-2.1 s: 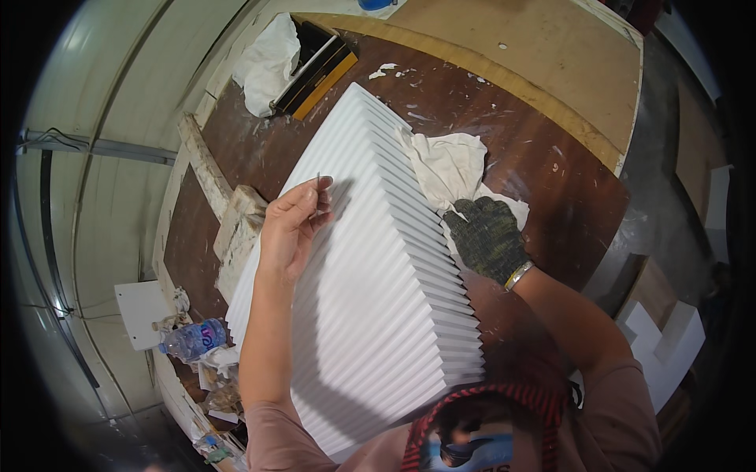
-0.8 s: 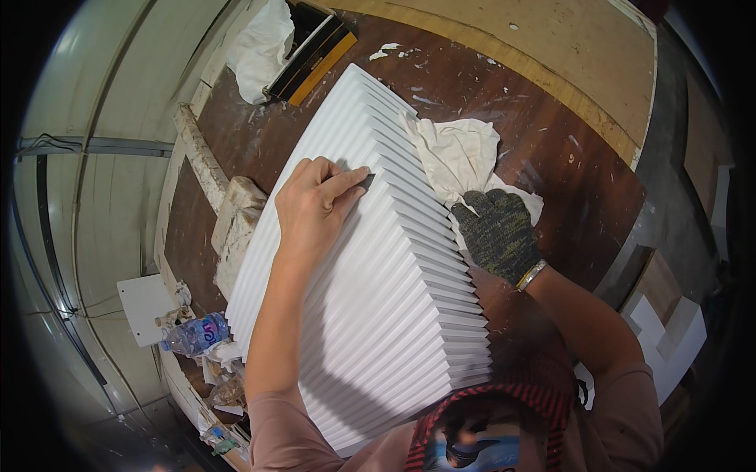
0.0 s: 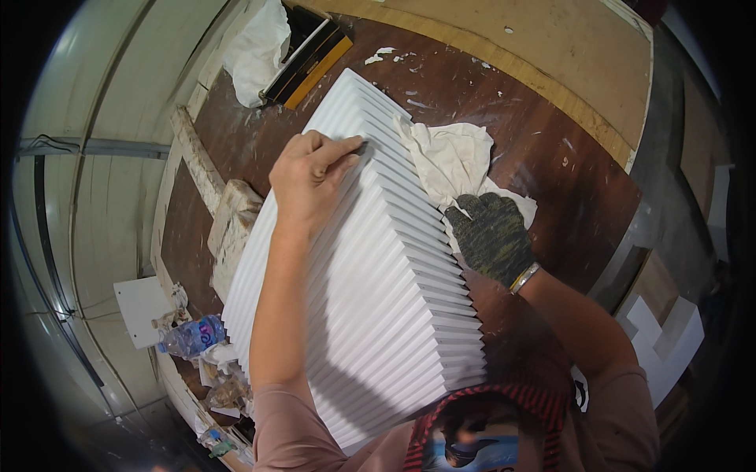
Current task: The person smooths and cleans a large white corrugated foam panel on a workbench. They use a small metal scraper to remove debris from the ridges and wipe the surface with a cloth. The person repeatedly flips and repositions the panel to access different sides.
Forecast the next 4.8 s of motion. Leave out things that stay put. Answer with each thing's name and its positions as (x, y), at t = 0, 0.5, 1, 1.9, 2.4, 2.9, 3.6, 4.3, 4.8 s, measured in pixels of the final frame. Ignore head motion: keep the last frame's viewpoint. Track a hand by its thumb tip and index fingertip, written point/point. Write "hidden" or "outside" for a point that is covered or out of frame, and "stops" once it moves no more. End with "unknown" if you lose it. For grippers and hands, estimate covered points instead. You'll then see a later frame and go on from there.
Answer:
narrow dark metal blade: (360, 145) (349, 162) (362, 142) (355, 138) (344, 102) (334, 140) (237, 390) (319, 412) hidden
small light gray scraper: hidden hidden hidden hidden hidden hidden hidden (308, 442) (265, 447)
left hand: (350, 162)/(352, 139) (336, 175)/(342, 153) (354, 154)/(358, 136) (346, 151)/(351, 131) (336, 114)/(337, 100) (340, 151)/(321, 146) (232, 396)/(232, 399) (308, 444)/(307, 447) (270, 449)/(261, 453)
right hand: (459, 231)/(451, 211) (458, 233)/(450, 210) (458, 232)/(452, 210) (459, 231)/(451, 210) (457, 230)/(451, 209) (458, 229)/(451, 209) (481, 198)/(467, 180) (499, 163)/(489, 151) (466, 214)/(457, 195)

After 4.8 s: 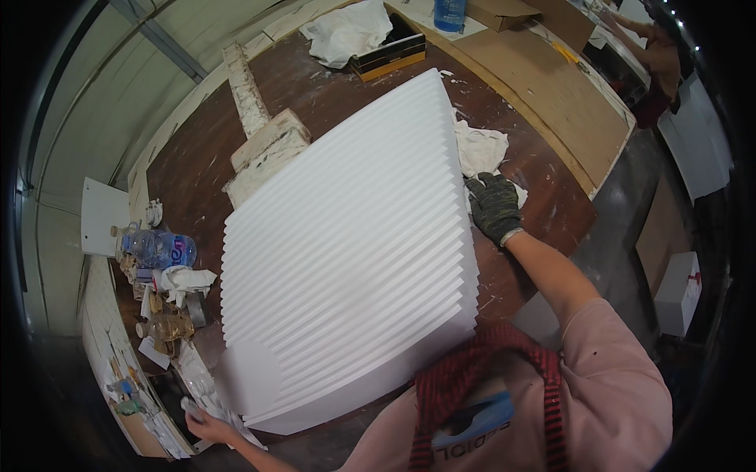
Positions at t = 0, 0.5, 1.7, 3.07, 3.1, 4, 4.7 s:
white wiping cloth: (482, 153) (482, 153) (482, 153) (482, 153) (482, 153) (482, 153) (500, 242)
small light gray scraper: (191, 408) (366, 146) (416, 108) (419, 124) (421, 125) (299, 314) (226, 406)
left hand: (197, 411)/(186, 414) (358, 162)/(358, 139) (406, 114)/(412, 98) (403, 137)/(411, 118) (405, 136)/(414, 117) (301, 327)/(283, 312) (233, 409)/(231, 415)
right hand: (473, 196)/(470, 182) (467, 202)/(463, 190) (462, 209)/(461, 193) (465, 202)/(465, 191) (465, 202)/(465, 191) (481, 198)/(478, 190) (490, 277)/(492, 264)

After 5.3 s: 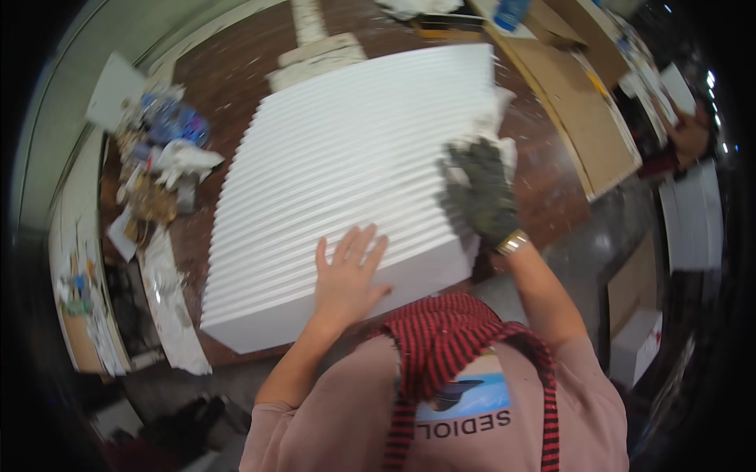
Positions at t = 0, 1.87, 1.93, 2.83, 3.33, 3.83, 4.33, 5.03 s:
white wiping cloth: (494, 132) (420, 89) (438, 73) (406, 54) (383, 90) (238, 127) (209, 183) (373, 156)
left hand: (383, 287)/(378, 242) (380, 288)/(358, 260) (380, 288)/(358, 261) (383, 268)/(354, 234) (382, 103)/(383, 75) (257, 129)/(245, 110) (218, 181)/(209, 165) (398, 207)/(404, 176)
right hand: (464, 179)/(459, 155) (427, 100)/(425, 78) (456, 72)/(460, 61) (407, 70)/(404, 63) (421, 64)/(432, 45) (427, 63)/(438, 48) (430, 62)/(441, 47) (474, 241)/(487, 185)

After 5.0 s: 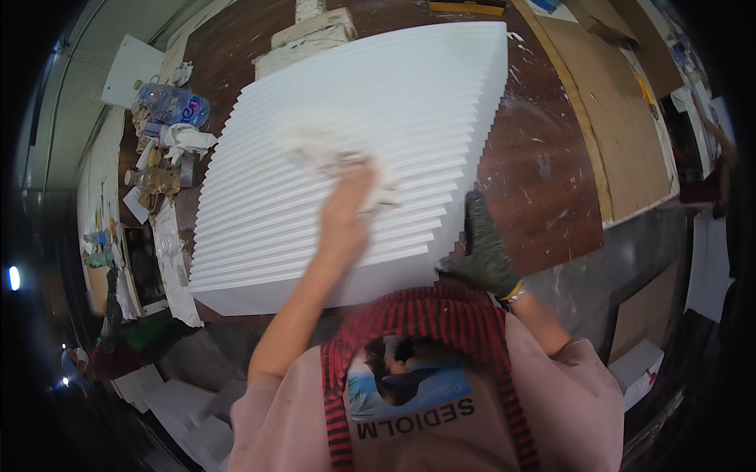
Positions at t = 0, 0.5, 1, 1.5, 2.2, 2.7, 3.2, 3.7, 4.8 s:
white wiping cloth: (337, 153) (400, 183) (414, 234) (382, 227) (329, 205) (187, 202) stops
left hand: (359, 209)/(365, 178) (390, 210)/(388, 169) (365, 246)/(397, 232) (339, 257)/(364, 241) (307, 228)/(321, 211) (180, 227)/(171, 212) (195, 269)/(216, 253) (215, 260)/(231, 241) (203, 233)/(227, 217)
right hand: (445, 253)/(472, 193) (417, 262)/(461, 197) unknown

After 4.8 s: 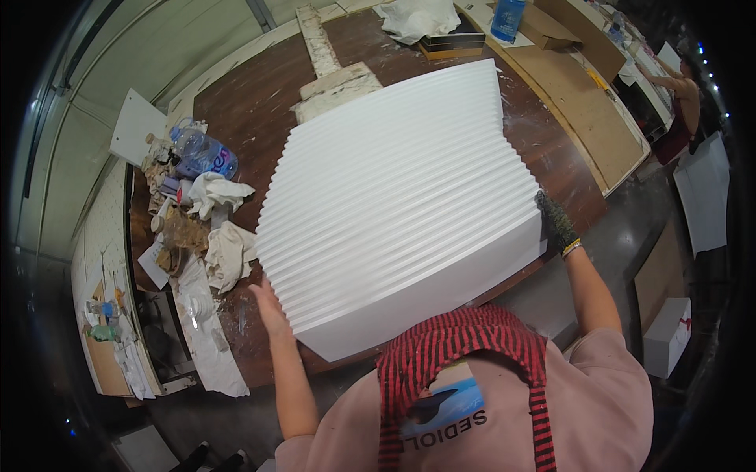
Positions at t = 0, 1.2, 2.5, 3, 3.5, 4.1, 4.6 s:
white ridged panel stack: (396, 212) (393, 214) (414, 242) (413, 248) (399, 259) (404, 252) (403, 241)
left hand: (249, 284)/(269, 269) (223, 233)/(242, 238) (256, 211)/(255, 200) (282, 320)/(261, 312) (297, 376)/(280, 377) (296, 362)/(290, 354) (302, 339)/(312, 334)
right hand: (540, 202)/(533, 191) (484, 96)/(473, 93) (515, 145)/(502, 137) (460, 103)/(444, 105) (417, 104)/(402, 115) (517, 258)/(509, 235) (504, 275)/(510, 244)

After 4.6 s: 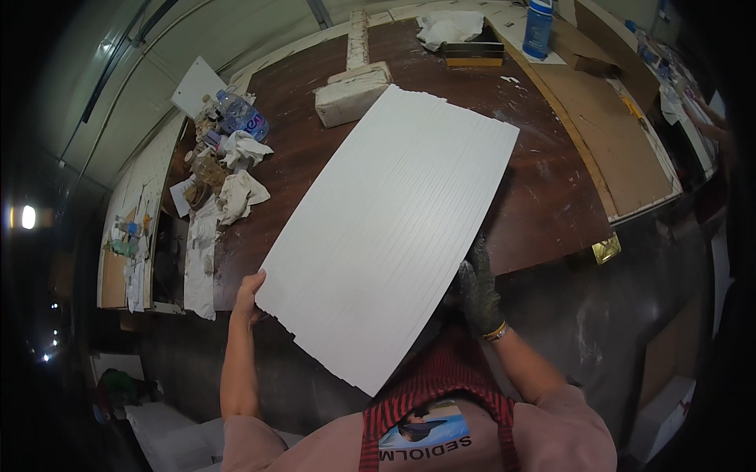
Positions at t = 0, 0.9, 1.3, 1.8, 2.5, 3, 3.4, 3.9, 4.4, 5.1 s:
white ridged panel stack: (387, 224) (498, 189) (487, 204) (489, 192) (498, 190) (480, 205) (428, 216) (384, 163) (387, 166) (385, 178)
left hand: (262, 273)/(276, 276) (495, 313)/(505, 326) (344, 151)/(377, 165) (374, 93)/(397, 110) (441, 69)/(459, 85) (416, 97)/(428, 101) (317, 140)/(329, 136) (256, 151)/(271, 152) (255, 148)/(269, 154) (259, 159)/(273, 162)
right hand: (460, 269)/(476, 240) (553, 175)/(542, 165) (630, 245)/(622, 232) unknown

